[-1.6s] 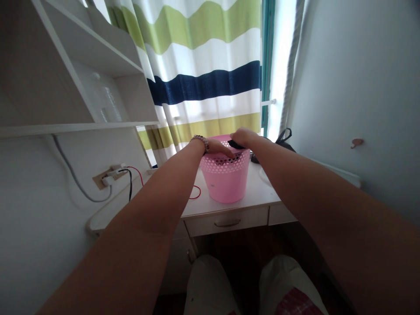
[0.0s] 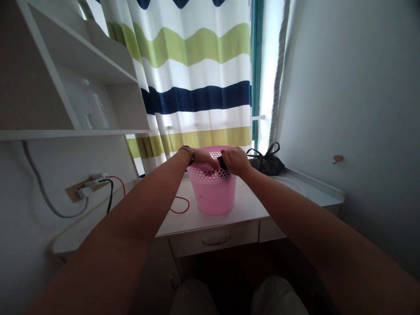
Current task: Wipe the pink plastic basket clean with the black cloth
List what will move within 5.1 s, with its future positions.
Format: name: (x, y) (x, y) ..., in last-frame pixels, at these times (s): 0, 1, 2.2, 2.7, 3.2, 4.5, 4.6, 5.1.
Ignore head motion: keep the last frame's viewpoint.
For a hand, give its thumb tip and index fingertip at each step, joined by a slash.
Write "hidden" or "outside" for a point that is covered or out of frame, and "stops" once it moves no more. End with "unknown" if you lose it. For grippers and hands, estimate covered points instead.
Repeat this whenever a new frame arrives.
black cloth: (222, 165) (227, 161) (219, 166) (214, 169) (228, 166) (221, 165) (220, 166) (233, 164)
right hand: (225, 152)/(227, 158) (229, 153)/(228, 151) (218, 157)/(220, 156) (213, 162)/(216, 164) (230, 152)/(234, 161) (224, 154)/(227, 160) (224, 154)/(226, 160) (236, 150)/(238, 159)

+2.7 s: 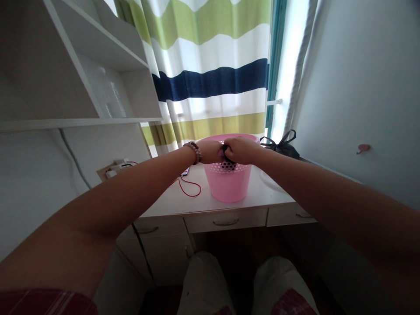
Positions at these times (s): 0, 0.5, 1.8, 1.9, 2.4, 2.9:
black cloth: (227, 157) (241, 154) (234, 154) (233, 154) (246, 152) (232, 154)
right hand: (227, 150)/(229, 152) (244, 141)/(247, 149) (237, 142)/(239, 148) (237, 142)/(239, 149) (250, 138)/(251, 147) (237, 140)/(239, 148)

